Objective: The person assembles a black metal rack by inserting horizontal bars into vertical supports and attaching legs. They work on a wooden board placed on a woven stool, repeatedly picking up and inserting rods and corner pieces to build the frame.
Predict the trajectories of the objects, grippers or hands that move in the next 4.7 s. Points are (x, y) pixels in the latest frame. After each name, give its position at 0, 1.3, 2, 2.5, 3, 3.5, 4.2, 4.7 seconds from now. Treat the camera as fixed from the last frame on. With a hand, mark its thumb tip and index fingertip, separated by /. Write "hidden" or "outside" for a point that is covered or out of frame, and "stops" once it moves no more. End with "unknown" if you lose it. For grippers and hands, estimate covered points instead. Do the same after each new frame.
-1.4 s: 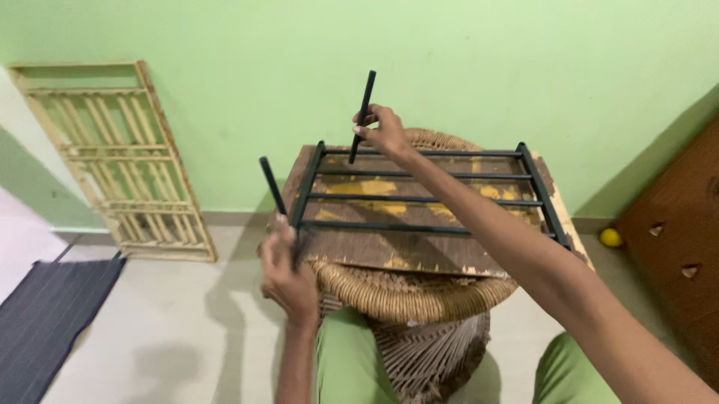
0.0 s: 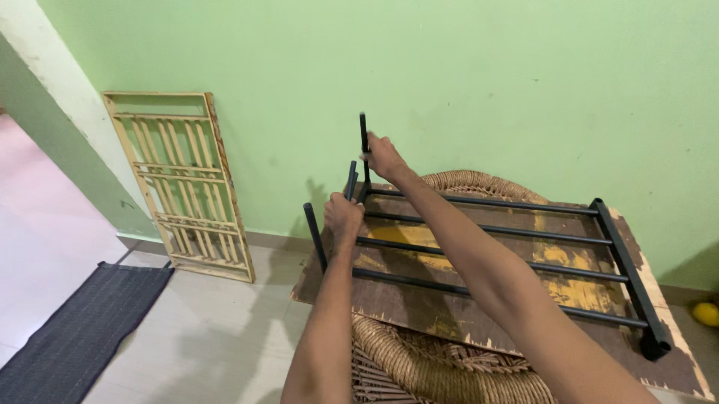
short black rod: (352, 180) (362, 185) (504, 178) (670, 180) (663, 177) (636, 173) (640, 174) (677, 182)
short black rod: (347, 191) (354, 193) (466, 174) (534, 237) (543, 253) (538, 250) (539, 249) (597, 197)
left hand: (360, 204)/(344, 202) (361, 203)/(347, 201) (492, 195)/(443, 177) (585, 241)/(553, 215) (578, 254)/(558, 235) (575, 256)/(559, 251) (574, 254)/(559, 250) (631, 197)/(624, 211)
right hand: (363, 157)/(369, 149) (369, 167)/(376, 157) (492, 175)/(488, 180) (674, 162)/(685, 162) (664, 161)/(674, 162) (629, 164)/(643, 161) (628, 168)/(649, 166) (660, 219)/(648, 203)

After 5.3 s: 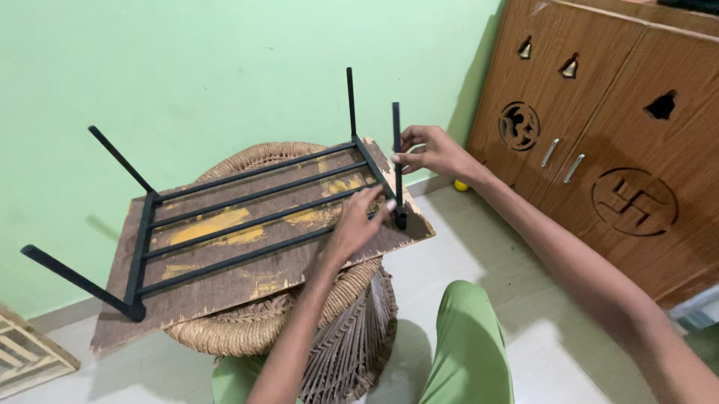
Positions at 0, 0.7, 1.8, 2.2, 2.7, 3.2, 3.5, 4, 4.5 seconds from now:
short black rod: (398, 157) (404, 175) (405, 184) (405, 187) (410, 184) (410, 175) stops
left hand: (393, 203)/(380, 183) (401, 226)/(394, 210) (114, 269)/(76, 267) (111, 291)/(85, 275) (108, 285)/(68, 273) (154, 179)/(117, 176) (163, 181)/(122, 172) (144, 181)/(143, 179) (146, 183)/(143, 182)
right hand: (396, 158)/(397, 150) (402, 187)/(409, 174) (403, 195)/(415, 188) (406, 197)/(413, 191) (405, 198)/(408, 185) (330, 132)/(345, 110) (342, 123)/(363, 109) (352, 124)/(358, 119) (349, 120)/(359, 117)

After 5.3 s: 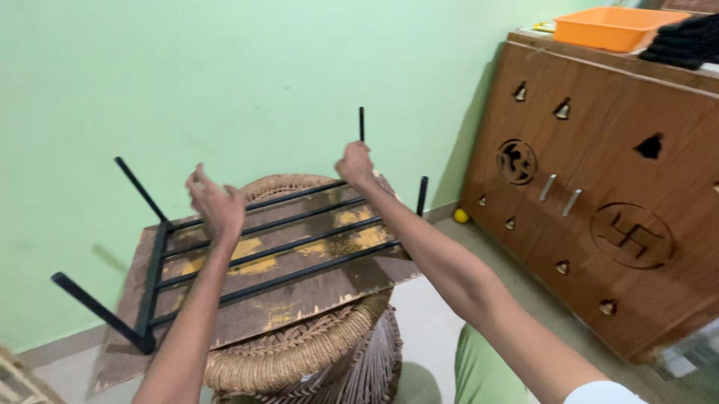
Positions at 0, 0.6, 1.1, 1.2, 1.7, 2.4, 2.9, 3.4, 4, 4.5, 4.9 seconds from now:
black plastic side bracket with holes: hidden (718, 30) (718, 30) (718, 30) (718, 30) (718, 30) outside outside outside outside outside
left hand: (229, 190)/(197, 167) (414, 123)/(407, 94) (562, 84)/(566, 65) (580, 79)/(582, 61) (625, 31)/(627, 20) outside outside/(710, 12) outside/(717, 2) (702, 24)/(712, 7) outside outside
right hand: (342, 163)/(356, 152) (442, 110)/(446, 85) (709, 73)/(713, 67) (716, 73)/outside outside outside outside outside outside outside outside

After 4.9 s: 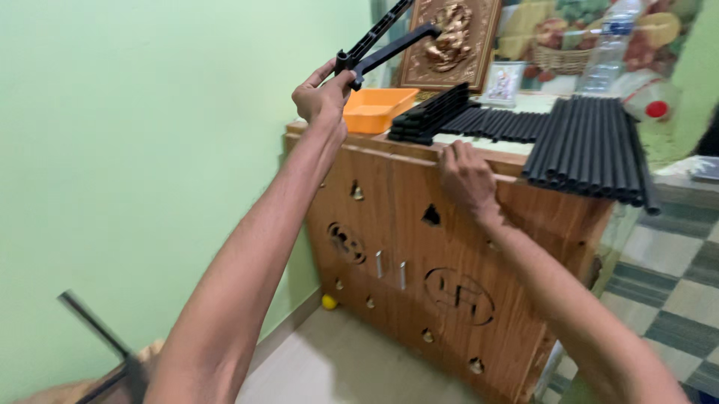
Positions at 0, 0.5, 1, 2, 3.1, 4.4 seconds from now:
black plastic side bracket with holes: (376, 30) (241, 66) outside outside hidden outside
black plastic side bracket with holes: (392, 49) (266, 87) (26, 183) outside outside outside
left hand: (352, 75)/(338, 61) (193, 147)/(179, 132) outside outside unknown
right hand: (443, 155)/(450, 158) (428, 156)/(435, 156) (47, 232)/(80, 207) outside outside outside

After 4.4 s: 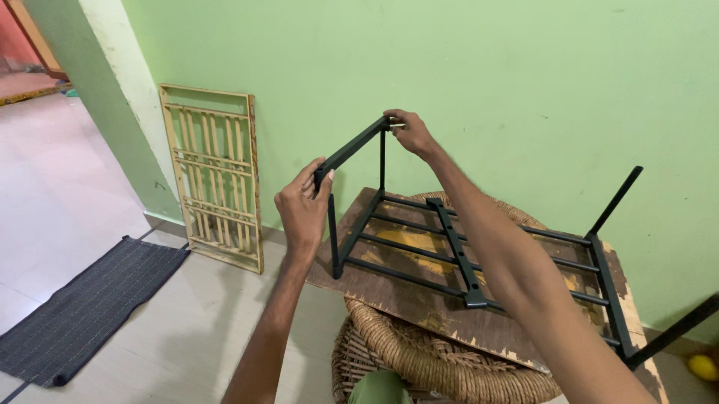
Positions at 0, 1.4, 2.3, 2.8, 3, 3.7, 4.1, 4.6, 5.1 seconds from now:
black plastic side bracket with holes: (353, 147) outside outside outside outside (548, 258) (520, 271) (552, 288) (552, 288)
left hand: (329, 175)/(320, 157) (600, 157)/(606, 151) (647, 176)/(659, 145) (649, 179)/(675, 137) (640, 178)/(661, 132) (463, 248)/(429, 228) (465, 243)/(440, 249) outside/(707, 155) unknown
right hand: (398, 131)/(384, 113) outside outside outside outside (564, 274)/(557, 256) (551, 287)/(553, 271) outside/(702, 266) unknown

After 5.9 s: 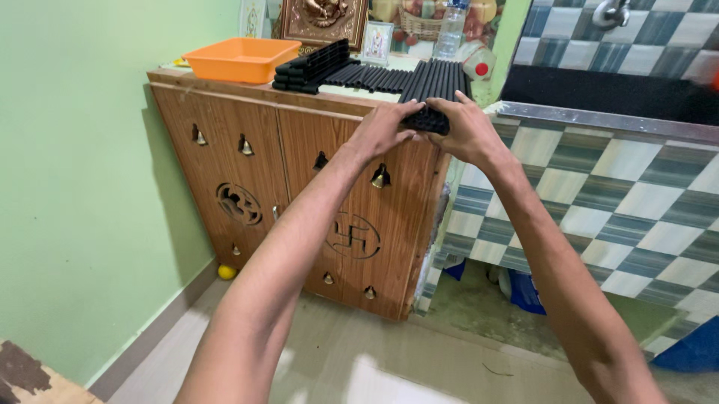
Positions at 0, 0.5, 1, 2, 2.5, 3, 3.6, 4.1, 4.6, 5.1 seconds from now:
pair of long black rods: (422, 90) (418, 92) (408, 94) (287, 29) hidden hidden hidden outside outside outside
pair of long black rods: (447, 90) (442, 92) (434, 95) (414, 42) outside hidden hidden outside outside outside
left hand: (415, 136)/(422, 102) (415, 129)/(413, 123) (390, 127)/(395, 124) (245, 109)/(261, 58) unknown
right hand: (426, 137)/(426, 106) (429, 134)/(426, 110) (425, 133)/(418, 119) (451, 69)/(466, 46) outside unknown

